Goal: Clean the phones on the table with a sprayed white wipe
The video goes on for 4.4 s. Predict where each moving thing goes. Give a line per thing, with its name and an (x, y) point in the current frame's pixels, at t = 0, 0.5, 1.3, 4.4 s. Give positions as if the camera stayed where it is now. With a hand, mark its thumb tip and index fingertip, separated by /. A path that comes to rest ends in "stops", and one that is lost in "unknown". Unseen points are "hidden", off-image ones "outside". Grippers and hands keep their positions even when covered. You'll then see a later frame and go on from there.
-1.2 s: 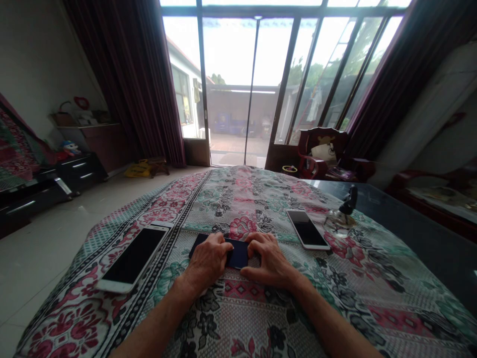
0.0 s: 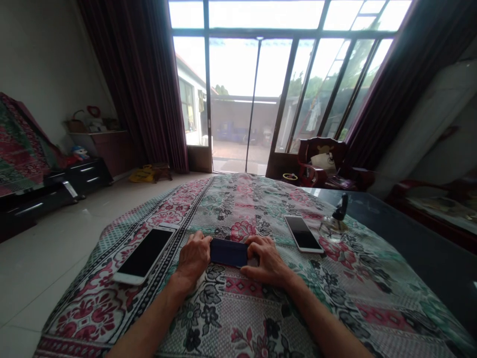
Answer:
white wipe: (200, 281) (196, 281) (189, 280) (190, 283)
left hand: (209, 240)/(211, 243) (201, 259)/(209, 253) (203, 242)/(209, 239) unknown
right hand: (245, 270)/(251, 259) (245, 266)/(250, 261) (250, 252)/(253, 253) unknown

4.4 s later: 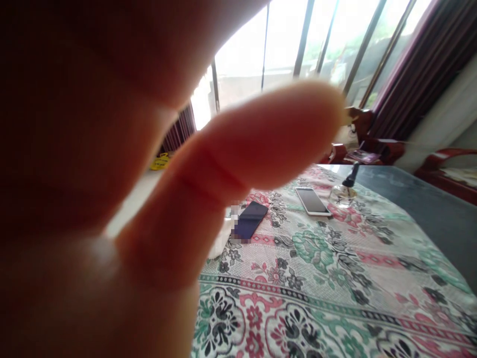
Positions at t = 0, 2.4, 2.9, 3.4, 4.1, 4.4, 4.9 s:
dark blue phone: (250, 220) (250, 220) (250, 220) (247, 222) (243, 232) (245, 229) (244, 237)
white wipe: (221, 239) (221, 239) (221, 239) (221, 239) (231, 215) (247, 228) (249, 217)

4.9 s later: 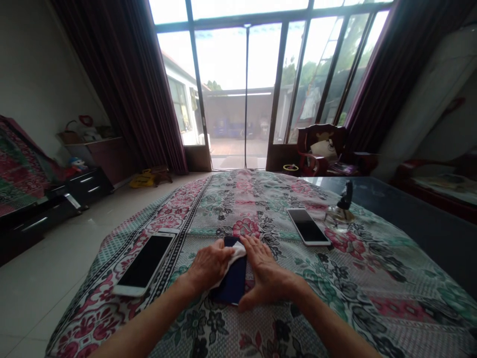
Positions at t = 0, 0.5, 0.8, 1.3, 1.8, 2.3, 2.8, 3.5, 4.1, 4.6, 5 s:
dark blue phone: (232, 274) (231, 279) (229, 274) (230, 266) (230, 275) (231, 266) (231, 275) (231, 276) (233, 295) (233, 278) (247, 263)
white wipe: (236, 253) (241, 262) (237, 240) (232, 294) (236, 242) (227, 273) (234, 252) (217, 233) (218, 235) (222, 235) (232, 237)
left hand: (231, 256)/(233, 257) (234, 263)/(243, 260) (232, 240)/(238, 240) (222, 296)/(236, 286) (228, 242)/(236, 238) (215, 280)/(228, 270) (227, 254)/(237, 248) (209, 234)/(214, 230) (210, 236)/(217, 235) (213, 237)/(218, 236) (229, 241)/(232, 241)
right hand: (242, 312)/(242, 239) (242, 310)/(241, 238) (241, 311)/(242, 238) (242, 311)/(243, 238) (240, 312)/(242, 238) (240, 312)/(241, 239) (240, 314)/(242, 240) (245, 294)/(240, 237) (251, 297)/(235, 243) (248, 291)/(237, 248) (260, 273)/(246, 240)

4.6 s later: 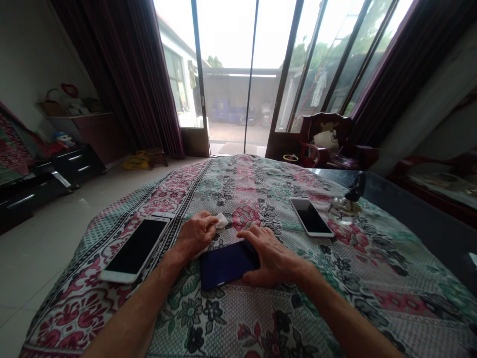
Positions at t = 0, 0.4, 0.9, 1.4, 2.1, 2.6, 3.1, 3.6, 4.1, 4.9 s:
dark blue phone: (230, 264) (245, 250) (245, 251) (240, 249) (243, 247) (242, 258) (247, 242) (246, 228) (249, 223) (307, 201)
white wipe: (220, 222) (232, 224) (236, 236) (200, 233) (188, 247) stops
left hand: (211, 224)/(217, 222) (229, 228)/(232, 228) (234, 241)/(235, 246) (195, 233)/(203, 237) (220, 239)/(222, 246) (224, 247)/(233, 249) (231, 240)/(240, 232) (237, 234)/(239, 224) (243, 235)/(241, 222) (244, 235)/(241, 226)
right hand: (248, 280)/(237, 236) (260, 263)/(247, 229) (260, 264)/(250, 233) (268, 257)/(251, 228) (259, 256)/(260, 218) (262, 238)/(258, 227) (259, 241)/(254, 227) (243, 251)/(256, 220) (250, 248)/(260, 217) (306, 213)/(323, 200)

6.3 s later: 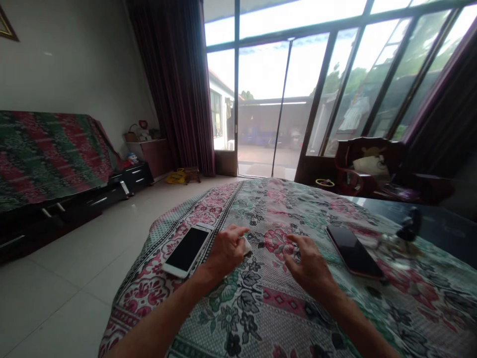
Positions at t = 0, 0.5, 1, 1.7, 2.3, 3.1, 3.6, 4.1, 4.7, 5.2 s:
white wipe: (245, 245) (245, 245) (245, 245) (245, 245) (245, 245) (247, 249) (285, 256) (289, 258) (291, 248) (296, 247)
white phone with black screen: (187, 249) (190, 248) (191, 249) (194, 249) (267, 270) (274, 272) (275, 273) stops
left hand: (243, 239)/(252, 231) (195, 263)/(185, 236) (192, 263)/(183, 237) (192, 263)/(186, 238) (282, 298)/(264, 256) (234, 255)/(237, 252) (267, 266)/(279, 265) (276, 260)/(278, 269) (278, 251)/(281, 257) (283, 252)/(284, 259)
right hand: (289, 253)/(287, 237) (227, 267)/(237, 238) (234, 264)/(239, 238) (205, 241)/(206, 233) (282, 253)/(280, 240) (286, 321)/(286, 248) (288, 315)/(284, 247) (286, 309)/(288, 248) stops

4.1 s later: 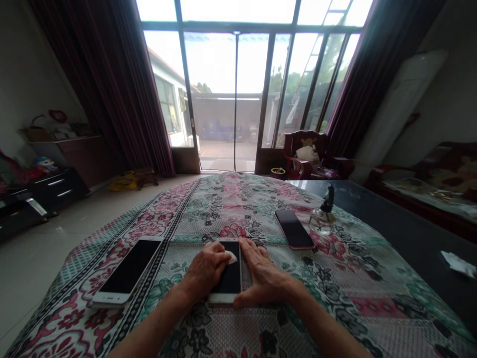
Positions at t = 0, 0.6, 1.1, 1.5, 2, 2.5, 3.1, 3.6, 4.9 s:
white wipe: (230, 258) (233, 245) (237, 243) (237, 238) (236, 282) (235, 240) (229, 278) (228, 241) (225, 243)
left hand: (228, 258)/(232, 265) (231, 246)/(235, 252) (236, 246)/(238, 253) (234, 240)/(235, 246) (234, 288)/(234, 294) (233, 240)/(234, 246) (226, 281)/(231, 285) (224, 241)/(228, 244) (221, 247)/(225, 249)

